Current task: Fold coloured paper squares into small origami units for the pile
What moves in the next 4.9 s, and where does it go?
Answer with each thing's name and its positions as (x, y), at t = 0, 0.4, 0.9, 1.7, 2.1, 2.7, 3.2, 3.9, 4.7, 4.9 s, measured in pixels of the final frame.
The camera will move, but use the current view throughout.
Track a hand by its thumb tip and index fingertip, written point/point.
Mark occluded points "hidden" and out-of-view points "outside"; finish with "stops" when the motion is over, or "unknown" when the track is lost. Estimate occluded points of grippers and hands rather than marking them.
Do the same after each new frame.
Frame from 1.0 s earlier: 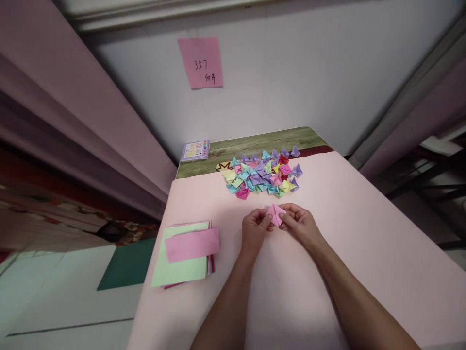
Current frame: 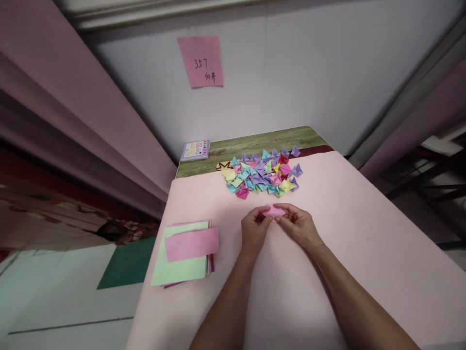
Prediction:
left hand: (271, 217)/(270, 209) (273, 216)/(272, 217) (275, 214)/(274, 216) (278, 222)/(277, 208) (277, 216)/(278, 221) (277, 216)/(271, 211) (275, 217)/(272, 215) (278, 219)/(274, 214) (275, 219)/(274, 224) (275, 219)/(274, 223)
right hand: (276, 218)/(274, 207) (277, 216)/(276, 213) (277, 213)/(277, 216) (275, 217)/(275, 219) (280, 213)/(282, 220) (277, 215)/(278, 211) (276, 219)/(277, 216) (276, 218)/(274, 211) (278, 219)/(274, 220) (276, 219)/(273, 216)

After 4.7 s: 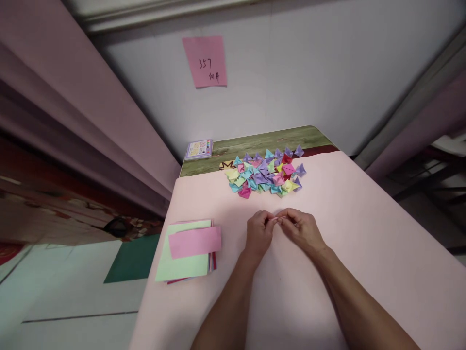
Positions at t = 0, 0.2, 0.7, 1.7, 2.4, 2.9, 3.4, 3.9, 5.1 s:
small pink origami unit: (276, 219) (278, 218) (276, 219) (276, 214) (275, 209) (275, 210) (275, 212) stops
left hand: (277, 219)/(276, 223) (277, 218)/(277, 222) (248, 206)/(253, 204) (275, 215)/(276, 212) (276, 214)/(273, 213) (275, 214)/(273, 214) (272, 213)/(272, 214) (262, 209)/(266, 210) (269, 219)/(275, 212)
right hand: (280, 219)/(276, 220) (279, 219)/(275, 216) (284, 213)/(285, 207) (280, 213)/(278, 211) (279, 215)/(279, 211) (283, 213)/(280, 212) (283, 214)/(280, 212) (288, 208)/(282, 208) (279, 218)/(276, 211)

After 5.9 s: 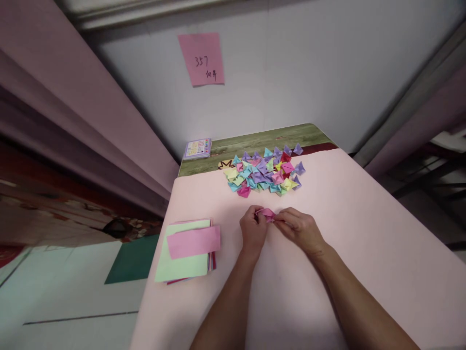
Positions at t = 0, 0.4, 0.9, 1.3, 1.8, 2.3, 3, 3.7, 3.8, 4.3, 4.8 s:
small pink origami unit: (268, 214) (273, 202) (270, 170) stops
pink folding paper: (194, 241) (194, 241) (194, 241) (194, 241) (217, 241) (298, 267) (323, 273) (312, 284) (304, 281) (304, 276) (311, 279)
left hand: (260, 214)/(266, 212) (253, 207)/(259, 204) (253, 209)/(261, 209) (265, 245)/(259, 228) (211, 257)/(223, 252) (290, 298)/(304, 296) (312, 307)/(304, 302) (333, 312)/(322, 293) (327, 307)/(314, 292) (329, 318)/(327, 301) (349, 327)/(330, 302)
right hand: (278, 221)/(273, 220) (284, 213)/(280, 212) (300, 208)/(297, 210) (302, 234)/(298, 232) (302, 243)/(296, 236) (307, 286)/(304, 270) (356, 297)/(347, 283) (354, 309)/(337, 286) (359, 310)/(341, 269) (345, 311)/(344, 307) (346, 313)/(333, 298)

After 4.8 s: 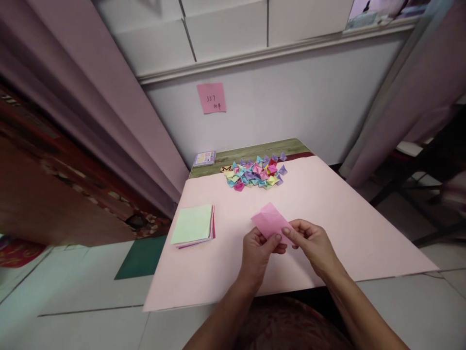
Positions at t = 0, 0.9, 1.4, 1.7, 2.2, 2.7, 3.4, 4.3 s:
pink folding paper: (271, 223) (280, 226) (288, 239) (275, 224) (283, 230) (286, 233) (286, 234) (281, 235)
left hand: (281, 232)/(279, 231) (280, 234)/(279, 235) (283, 238)/(281, 241) (274, 232)/(272, 229) (280, 236)/(280, 234) (284, 238)/(283, 237) (285, 239)/(285, 243) (274, 236)/(278, 238)
right hand: (283, 229)/(283, 231) (284, 233)/(288, 223) (298, 215)/(297, 217) (288, 240)/(291, 224) (284, 238)/(288, 228) (281, 237)/(289, 231) (284, 236)/(291, 234) (280, 251)/(278, 244)

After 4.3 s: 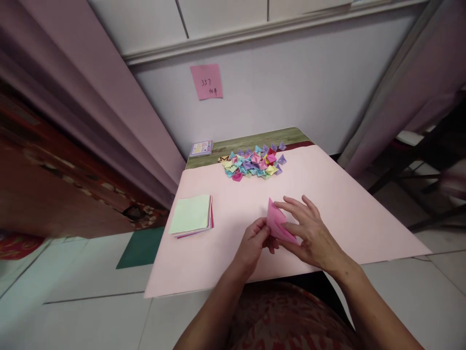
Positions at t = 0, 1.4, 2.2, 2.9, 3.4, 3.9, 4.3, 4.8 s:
pink folding paper: (280, 224) (276, 219) (277, 219) (278, 223) (282, 216) (280, 214) (279, 215) (269, 201)
left hand: (273, 224)/(277, 227) (276, 223)/(277, 225) (272, 219)/(270, 219) (269, 217)/(273, 221) (277, 219)/(279, 218) (278, 229)/(273, 211) (278, 230)/(273, 217) (269, 208)/(264, 201)
right hand: (279, 239)/(277, 232) (280, 223)/(279, 219) (290, 216)/(287, 204) (293, 213)/(284, 204) (288, 213)/(288, 212) (283, 227)/(282, 212) (283, 232)/(283, 214) (272, 207)/(273, 203)

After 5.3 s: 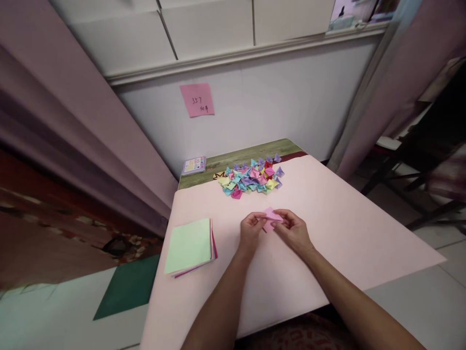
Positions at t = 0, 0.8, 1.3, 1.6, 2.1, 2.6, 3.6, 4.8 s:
left hand: (268, 218)/(266, 216) (267, 223)/(264, 219) (266, 221)/(265, 219) (267, 223)/(259, 209) (271, 225)/(269, 220) (272, 225)/(271, 221) (274, 223)/(275, 226) (273, 222)/(263, 206)
right hand: (274, 224)/(275, 214) (275, 222)/(275, 220) (276, 220)/(276, 217) (276, 219)/(279, 207) (277, 220)/(279, 207) (276, 221)/(282, 204) (279, 220)/(280, 218) (276, 221)/(278, 215)

